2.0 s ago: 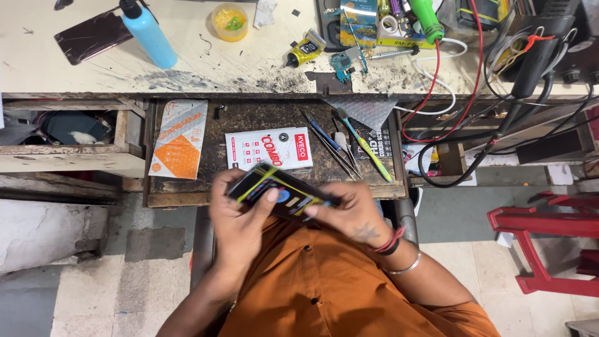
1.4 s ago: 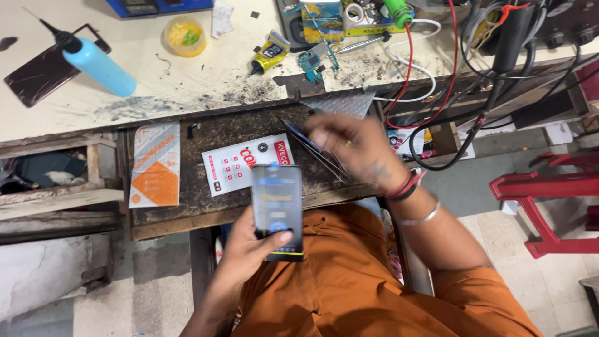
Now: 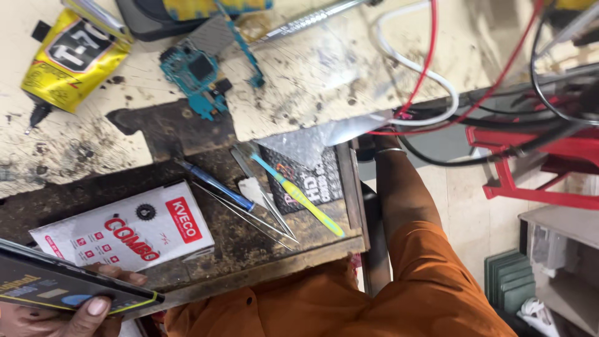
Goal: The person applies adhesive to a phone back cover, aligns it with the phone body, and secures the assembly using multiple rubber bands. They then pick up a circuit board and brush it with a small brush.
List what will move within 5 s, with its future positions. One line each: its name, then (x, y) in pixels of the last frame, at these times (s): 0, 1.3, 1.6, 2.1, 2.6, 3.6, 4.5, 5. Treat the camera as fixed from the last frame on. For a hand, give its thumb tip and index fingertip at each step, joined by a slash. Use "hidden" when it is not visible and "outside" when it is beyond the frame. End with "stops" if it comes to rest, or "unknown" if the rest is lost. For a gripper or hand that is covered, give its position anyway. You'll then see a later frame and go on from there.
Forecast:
black smartphone with printed screen film: (66, 284) (78, 281) (75, 271) (63, 252) (64, 237) (50, 272) (145, 334) (128, 315)
yellow rubber band: (134, 303) (126, 302) (132, 299) (140, 298) (132, 283) (132, 312) outside outside
yellow rubber band: hidden hidden (384, 139) (455, 217) (23, 35) (91, 233) (204, 327) outside
left hand: (105, 291)/(105, 274) (96, 289)/(101, 268) (105, 278)/(97, 258) (120, 277)/(74, 240) (111, 260)/(71, 226) (108, 297)/(71, 263) outside/(175, 315) outside/(159, 304)
right hand: (356, 99)/(359, 95) (393, 111)/(392, 106) (388, 117)/(385, 114) (449, 199)/(443, 191) (8, 12)/outside (93, 218)/(88, 213) outside outside/(193, 280)

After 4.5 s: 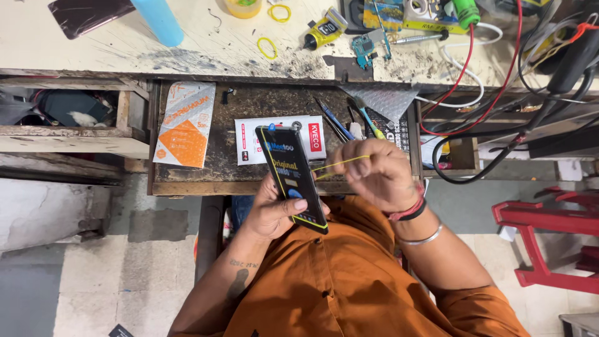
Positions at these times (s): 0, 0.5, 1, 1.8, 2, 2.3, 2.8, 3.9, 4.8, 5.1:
black smartphone with printed screen film: (292, 178) (291, 159) (320, 197) (252, 110) (217, 126) (317, 195) (324, 209) (266, 206) (294, 169) (329, 198)
yellow rubber band: (310, 222) (316, 203) (322, 244) (287, 153) (288, 166) hidden hidden (283, 230) (303, 210) (323, 236)
yellow rubber band: (339, 165) (333, 193) (339, 191) (321, 218) (328, 211) (362, 207) (349, 208) (278, 206) (305, 168) (338, 203)
yellow rubber band: (279, 13) (279, 13) (279, 13) (279, 13) (279, 13) (279, 13) (279, 13) (277, 12) (322, 160) (343, 157)
left hand: (305, 202)/(310, 172) (314, 185)/(306, 161) (329, 220)/(323, 193) (272, 115)/(257, 95) (272, 144)/(248, 123) (330, 213)/(327, 199) (331, 228)/(323, 203) (271, 213)/(266, 195) (300, 175)/(296, 154) (327, 206)/(328, 181)
right hand: (355, 165)/(352, 167) (324, 219)/(326, 155) (331, 195)/(330, 138) (338, 297)/(329, 263) (359, 260)/(337, 163) (367, 241)/(331, 171) (336, 211)/(322, 173) (276, 15)/(278, 10) (319, 155)/(322, 146) (357, 149)/(352, 149)

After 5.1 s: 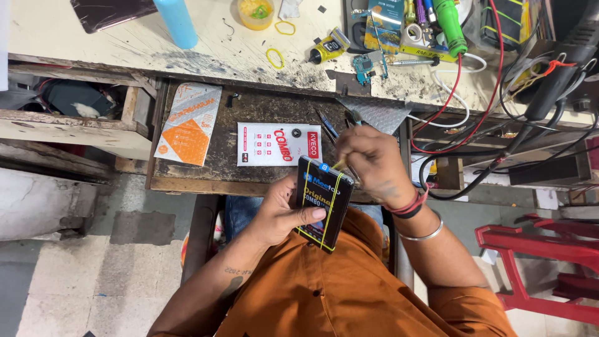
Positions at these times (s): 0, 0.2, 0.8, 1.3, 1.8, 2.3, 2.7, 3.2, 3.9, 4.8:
black smartphone with printed screen film: (323, 203) (324, 205) (324, 206) (344, 221) (302, 181) (333, 185) (313, 164) (331, 197) (276, 173) (227, 173)
yellow rubber band: (315, 240) (317, 241) hidden hidden hidden hidden hidden hidden (291, 216) (253, 212)
yellow rubber band: (331, 208) (333, 211) hidden hidden (318, 184) (322, 177) (326, 170) (310, 167) (291, 162) (242, 168)
yellow rubber band: (339, 165) (356, 178) (358, 196) (340, 209) (382, 157) (325, 179) (381, 132) (327, 198) (261, 146) (193, 147)
yellow rubber band: (274, 58) (274, 58) (274, 58) (274, 58) (274, 58) (274, 58) (274, 58) (274, 58) (274, 58) (264, 67)
left hand: (321, 211)/(323, 187) (324, 215)/(327, 187) (332, 214)/(325, 195) (328, 218)/(331, 211) (299, 180)/(292, 168) (316, 194)/(311, 178) (308, 167)/(298, 155) (322, 207)/(320, 192) (285, 195)/(290, 175) (233, 183)/(241, 151)
right hand: (353, 158)/(348, 158) (366, 185)/(360, 186) (350, 207)/(351, 191) (348, 234)/(340, 200) (460, 146)/(466, 121) (354, 197)/(350, 180) (418, 120)/(419, 93) (330, 217)/(318, 177) (295, 202)/(291, 192) (268, 78)/(270, 76)

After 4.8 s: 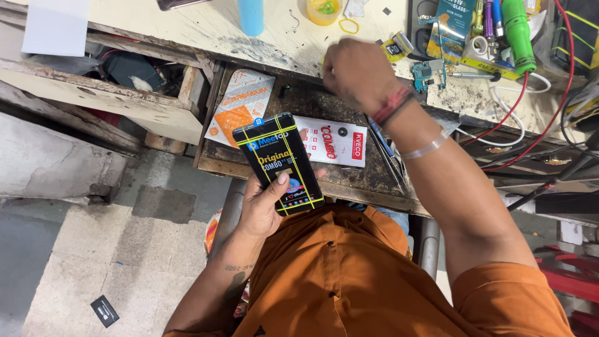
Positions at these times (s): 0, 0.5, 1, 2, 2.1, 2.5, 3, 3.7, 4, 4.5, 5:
black smartphone with printed screen film: (279, 164) (302, 172) (311, 183) (302, 163) (313, 165) (354, 211) (371, 226) (365, 198) (335, 192) (371, 197) (332, 180)
yellow rubber band: (299, 205) (317, 215) (320, 229) (338, 195) (354, 194) hidden hidden hidden (342, 163) (375, 182) (332, 144)
yellow rubber band: (294, 161) (315, 171) (320, 185) (312, 159) (325, 162) (356, 214) (345, 207) (330, 198) (325, 195) (358, 205) (325, 177)
yellow rubber band: (266, 135) (295, 139) (307, 146) (274, 139) (288, 147) (307, 218) (314, 223) (322, 230) (326, 232) (365, 229) (340, 225)
yellow rubber band: (327, 64) (351, 172) (363, 181) (378, 201) (368, 204) (417, 200) (415, 211) (377, 203) (389, 200) (431, 193) (413, 205)
left hand: (286, 174)/(294, 144) (305, 181)/(322, 166) (309, 191)/(328, 179) (309, 176)/(323, 153) (320, 180)/(332, 151) (298, 217)/(351, 198) (367, 236)/(357, 220) (347, 213)/(354, 193) (313, 185)/(346, 195) (341, 209)/(382, 204) (305, 176)/(349, 182)
right hand: (327, 75)/(328, 73) (351, 173)/(353, 169) (348, 180)/(352, 167) (364, 214)/(360, 178) (351, 207)/(349, 186) (390, 208)/(389, 196) (393, 231)/(389, 211) (364, 232)/(367, 221) (414, 228)/(403, 236) (457, 173)/(396, 138) (437, 245)/(412, 220)

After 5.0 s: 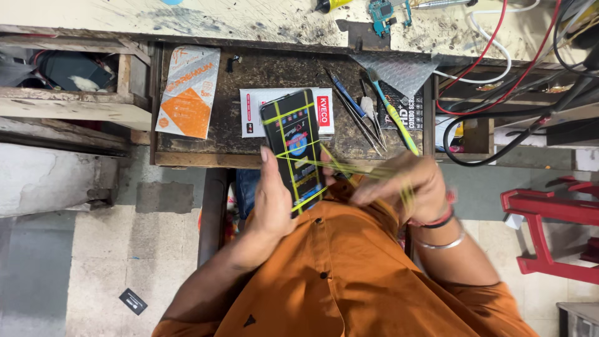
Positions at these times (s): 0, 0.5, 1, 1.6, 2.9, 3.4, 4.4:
black smartphone with printed screen film: (294, 152) (353, 211) (325, 188) (315, 195) (245, 151) (268, 170) (332, 175)
yellow rubber band: (287, 112) hidden hidden hidden (276, 188) (292, 220) hidden
yellow rubber band: (285, 150) hidden hidden hidden (254, 146) (266, 170) hidden
yellow rubber band: (309, 198) (374, 210) hidden hidden (219, 123) (240, 125) hidden
yellow rubber band: (360, 171) (381, 199) (330, 178) (290, 205) (264, 167) (277, 189) hidden
yellow rubber band: outside outside outside outside (275, 118) (319, 163) (352, 162)
left hand: (263, 153)/(315, 151) (339, 218)/(336, 205) (336, 198)/(315, 187) (280, 169)/(317, 191) (249, 155)/(251, 118) (258, 172)/(289, 173) (317, 178)/(330, 194)
right hand: (407, 206)/(377, 183) (379, 238)/(352, 186) (349, 192)/(338, 178) (351, 186)/(348, 173) (281, 104)/(284, 101) (343, 138)/(324, 150) (348, 172)/(347, 154)

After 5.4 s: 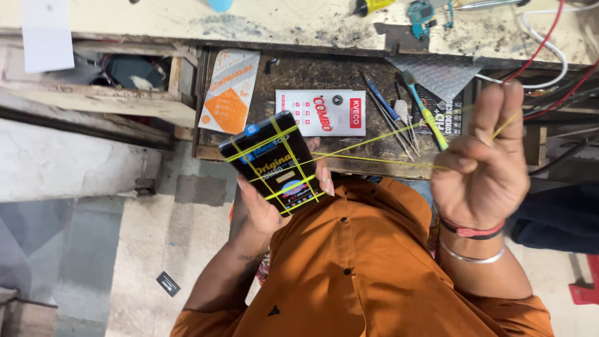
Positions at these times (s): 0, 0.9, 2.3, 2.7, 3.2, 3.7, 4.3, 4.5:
black smartphone with printed screen film: (274, 165) (288, 168) (355, 175) (358, 171) (357, 172) (345, 170) (354, 179) (354, 179)
yellow rubber band: (302, 202) (313, 213) hidden hidden hidden hidden (305, 193) (305, 193)
yellow rubber band: (295, 161) (304, 170) hidden hidden hidden (355, 173) (359, 192) (359, 192)
yellow rubber band: (261, 144) (271, 137) hidden hidden hidden hidden (404, 160) (404, 160)
yellow rubber band: (289, 187) (300, 191) hidden hidden hidden (342, 173) (340, 187) (339, 187)
yellow rubber band: (384, 150) (393, 160) (341, 167) (342, 164) (344, 168) (363, 167) (364, 181) (364, 181)
left hand: (235, 180)/(314, 152) (243, 161)/(328, 161) (350, 182)/(338, 179) (347, 177)/(347, 182) (347, 179)/(338, 184) (330, 190)/(334, 161) (338, 190)/(329, 175) (338, 190)/(329, 175)
right hand: (504, 137)/(496, 104) (455, 145)/(395, 98) (360, 184)/(356, 165) (378, 170)/(359, 162) (373, 170)/(360, 162) (386, 165)/(383, 148) (381, 176)/(383, 159) (380, 177)/(382, 161)

